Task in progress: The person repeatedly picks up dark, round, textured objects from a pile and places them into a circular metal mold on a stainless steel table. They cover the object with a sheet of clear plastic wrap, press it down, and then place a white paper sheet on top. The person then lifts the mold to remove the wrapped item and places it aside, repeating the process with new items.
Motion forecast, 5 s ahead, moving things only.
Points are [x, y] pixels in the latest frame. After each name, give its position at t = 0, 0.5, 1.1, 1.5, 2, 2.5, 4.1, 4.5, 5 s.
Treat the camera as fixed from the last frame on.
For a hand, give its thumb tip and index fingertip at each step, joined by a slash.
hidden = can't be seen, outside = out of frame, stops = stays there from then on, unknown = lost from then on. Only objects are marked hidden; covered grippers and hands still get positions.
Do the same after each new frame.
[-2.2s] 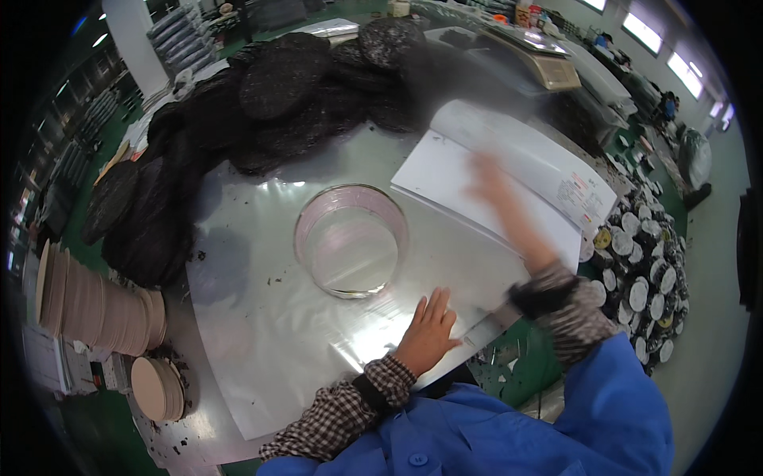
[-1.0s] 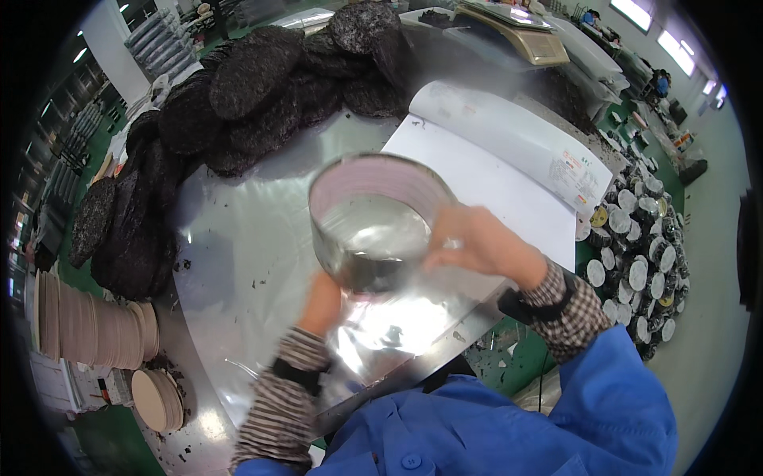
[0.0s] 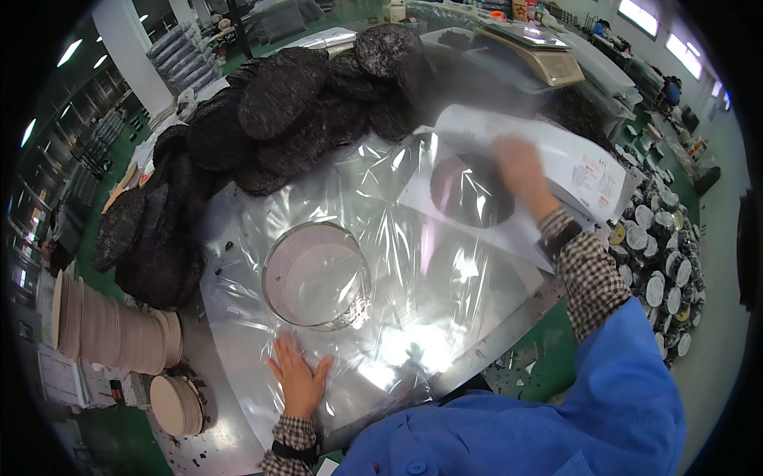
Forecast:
metal ring mold: [316, 276] [316, 276] [316, 276] [316, 276] [316, 276] [347, 281] [357, 285] stops
clear plastic sheet: [364, 286] [331, 291] [331, 291] [331, 291] [324, 290] [348, 291] [348, 291] [349, 290] [337, 285]
dark round seaweed cake: [471, 190] [426, 176] [359, 158] [359, 158] [359, 158] [363, 161] [335, 277] [332, 282] [355, 284]
dark round seaweed cake: hidden hidden [395, 96] [308, 265] [318, 282] [347, 284] hidden hidden hidden
tan cardboard disc: [168, 405] [170, 405] [177, 312] hidden hidden hidden hidden hidden hidden
left hand: [327, 361]/[281, 335] [180, 394]/[162, 391] [194, 356]/[183, 334] [322, 310]/[287, 255] [322, 297]/[315, 269] [306, 269]/[307, 261] [369, 315]/[364, 258] [387, 294]/[374, 253] [335, 377]/[333, 361]
right hand: [504, 169]/[499, 158] [493, 222]/[484, 206] [389, 123]/[391, 122] [358, 293]/[328, 253] [343, 280]/[331, 263] [401, 181]/[399, 158] [374, 288]/[371, 276] [424, 315]/[412, 275] [361, 329]/[377, 320]

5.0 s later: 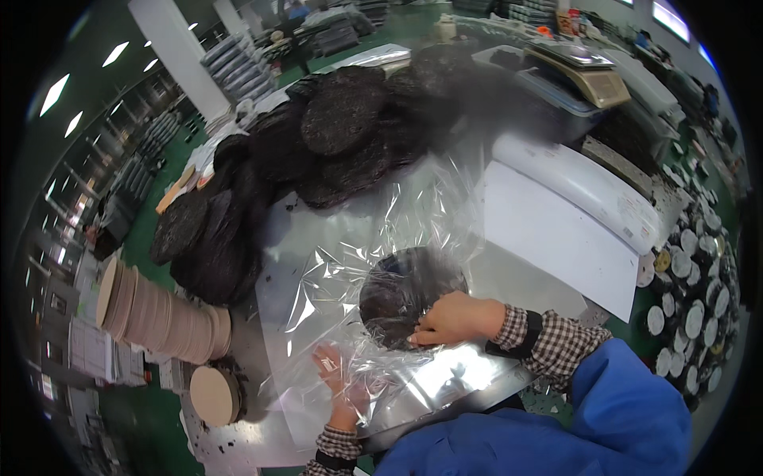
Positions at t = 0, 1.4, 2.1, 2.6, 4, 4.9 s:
metal ring mold: [414, 300] [414, 300] [414, 300] [414, 300] [428, 295] [432, 295]
clear plastic sheet: [393, 297] [420, 293] [429, 293] [425, 293] [425, 295] [473, 280]
dark round seaweed cake: [412, 297] [418, 289] [442, 287] [434, 288] [416, 292] [453, 289]
round white printed label: hidden hidden hidden [661, 191] [423, 290] [475, 300]
left hand: [380, 384]/[380, 369] [451, 339]/[443, 283] [437, 304]/[430, 286] [429, 324]/[426, 288] [461, 311]/[461, 272] [383, 294]/[392, 285]
right hand: [412, 340]/[428, 333] [439, 325]/[419, 302] [637, 243]/[636, 217] [685, 207]/[687, 208] [443, 256]/[443, 253] [507, 283]/[496, 214]

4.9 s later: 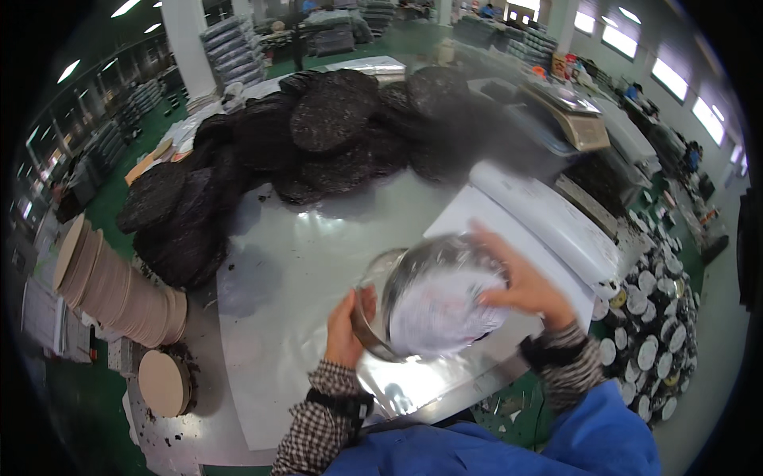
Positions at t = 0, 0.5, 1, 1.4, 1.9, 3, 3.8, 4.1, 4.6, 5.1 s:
metal ring mold: [393, 305] [392, 280] [430, 307] [352, 277] [336, 299] [348, 278] [348, 278] [348, 278] [352, 290] [348, 286]
clear plastic sheet: [322, 309] [357, 308] [385, 278] [401, 276] [378, 293] [353, 294] [353, 296] [346, 294] [354, 301] [354, 301]
dark round seaweed cake: hidden hidden hidden [496, 134] [456, 83] [344, 267] [352, 288] [341, 292] [352, 295] [347, 293]
dark round seaweed cake: hidden hidden hidden hidden hidden hidden hidden [432, 135] [429, 149] [365, 160]
left hand: [348, 297]/[357, 289] [444, 348]/[448, 334] [299, 270]/[323, 266] [418, 377]/[432, 344] [349, 360]/[300, 323] [342, 315]/[340, 299] [322, 271]/[311, 278] [273, 233]/[276, 233] [403, 358]/[414, 336] [352, 318]/[357, 294]
right hand: [477, 298]/[471, 232] [427, 320]/[437, 303] [475, 349]/[480, 337] [519, 156]/[537, 131] [498, 86]/[517, 83] [371, 313]/[350, 275] [377, 309]/[364, 287] [367, 321]/[331, 301] [448, 145]/[456, 132] [397, 225]/[396, 217]

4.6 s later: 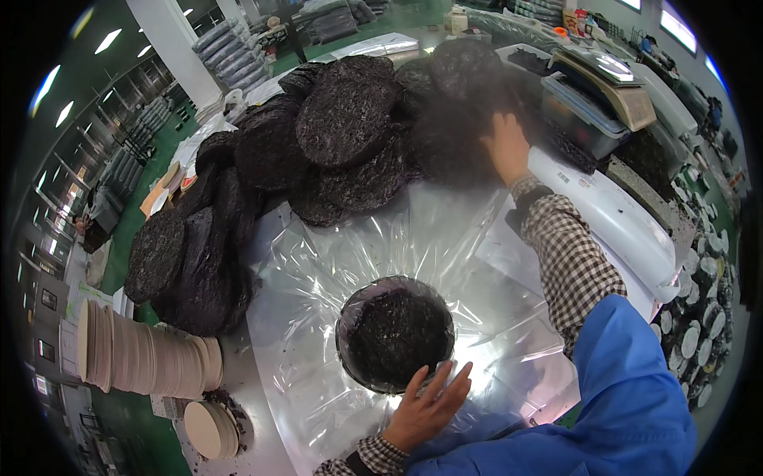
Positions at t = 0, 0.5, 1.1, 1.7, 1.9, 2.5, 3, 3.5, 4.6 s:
clear plastic sheet: [395, 333] [395, 333] [395, 333] [395, 333] [395, 333] [395, 333] [395, 333] [378, 317] [384, 314]
dark round seaweed cake: [463, 143] [391, 185] [384, 330] [393, 328] [391, 333] [391, 327] [389, 327] [389, 336] [419, 347]
left hand: [456, 404]/[468, 380] [399, 384]/[401, 349] [368, 319]/[365, 272] [391, 313]/[382, 315] [411, 335]/[395, 329] [406, 342]/[389, 304] [436, 337]/[422, 297] [362, 339]/[343, 308] [364, 369]/[354, 328]
right hand: [484, 136]/[493, 119] [441, 262]/[439, 253] [400, 312]/[390, 289] [430, 338]/[419, 316] [430, 338]/[418, 320] [424, 341]/[433, 325] [514, 261]/[500, 244] [396, 347]/[384, 325] [421, 377]/[406, 331]

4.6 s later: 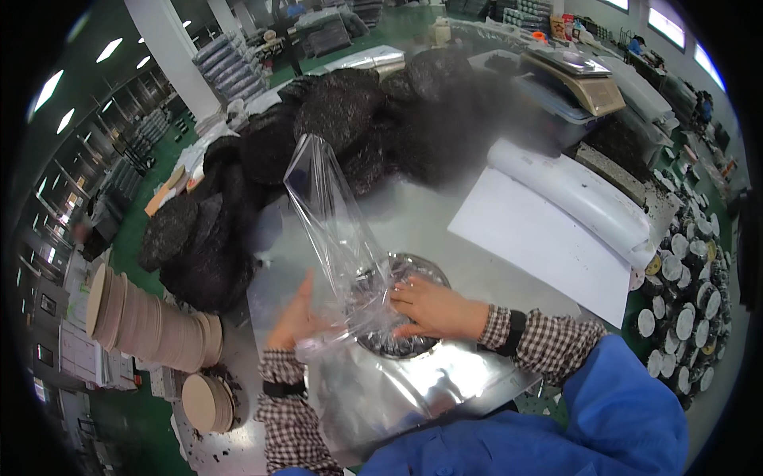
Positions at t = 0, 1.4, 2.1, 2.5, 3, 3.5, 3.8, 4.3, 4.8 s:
metal ring mold: [398, 305] [398, 305] [398, 305] [398, 305] [416, 298] [424, 293] [409, 321] [417, 283] [460, 309]
clear plastic sheet: [370, 286] [412, 299] [413, 297] [414, 296] [416, 298] [423, 294] [432, 308] hidden hidden
clear plastic sheet: hidden hidden hidden hidden [349, 320] [349, 320] [349, 320] [390, 333] [411, 314]
dark round seaweed cake: [398, 305] [410, 303] [410, 302] [411, 301] [416, 298] [423, 294] [432, 308] hidden hidden
round white printed label: hidden hidden [507, 165] [599, 85] [413, 294] [423, 293] [441, 318] hidden hidden
white label backing sheet: [570, 200] [551, 184] [568, 198] [542, 239] stops
left hand: [350, 326]/[342, 293] [421, 320]/[403, 290] [422, 318]/[409, 285] [432, 305]/[407, 283] [383, 319]/[349, 277] [393, 296]/[385, 266] [367, 307]/[384, 297] [473, 342]/[475, 332] [351, 293]/[365, 288]
right hand: [401, 335]/[387, 293] [527, 144]/[531, 148] [517, 173]/[524, 168] [579, 85]/[575, 73] [392, 321]/[372, 290] [430, 254]/[432, 235] [455, 282]/[437, 239] [459, 302]/[452, 276] [504, 340]/[510, 326]

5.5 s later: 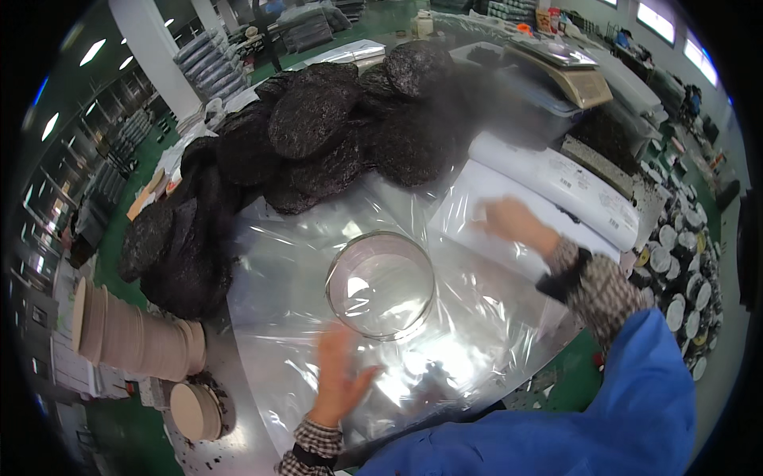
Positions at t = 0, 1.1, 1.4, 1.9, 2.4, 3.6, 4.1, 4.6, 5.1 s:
dark round seaweed cake: hidden [476, 107] [365, 265] [365, 287] [382, 303] [397, 284] hidden hidden hidden
dark round seaweed cake: hidden [443, 198] [443, 198] [443, 198] [443, 198] [458, 191] [375, 272] [388, 294] [383, 280]
thin dark seaweed round: hidden hidden hidden hidden hidden hidden hidden [355, 226] [236, 168]
tan cardboard disc: [187, 411] [218, 322] [397, 305] hidden hidden hidden hidden hidden hidden
left hand: [378, 368]/[350, 329] [241, 381]/[229, 356] [369, 323]/[321, 274] [377, 344]/[368, 288] [365, 314]/[362, 273] [308, 298]/[307, 293] [308, 262]/[298, 248] [293, 221]/[285, 215] [386, 272]/[374, 249]
right hand: [472, 227]/[480, 206] [522, 126]/[524, 108] [411, 245]/[394, 236] [429, 239]/[421, 204] [419, 314]/[410, 285] [460, 225]/[457, 182] [409, 231]/[414, 198] [419, 230]/[411, 212] [406, 253]/[399, 245]

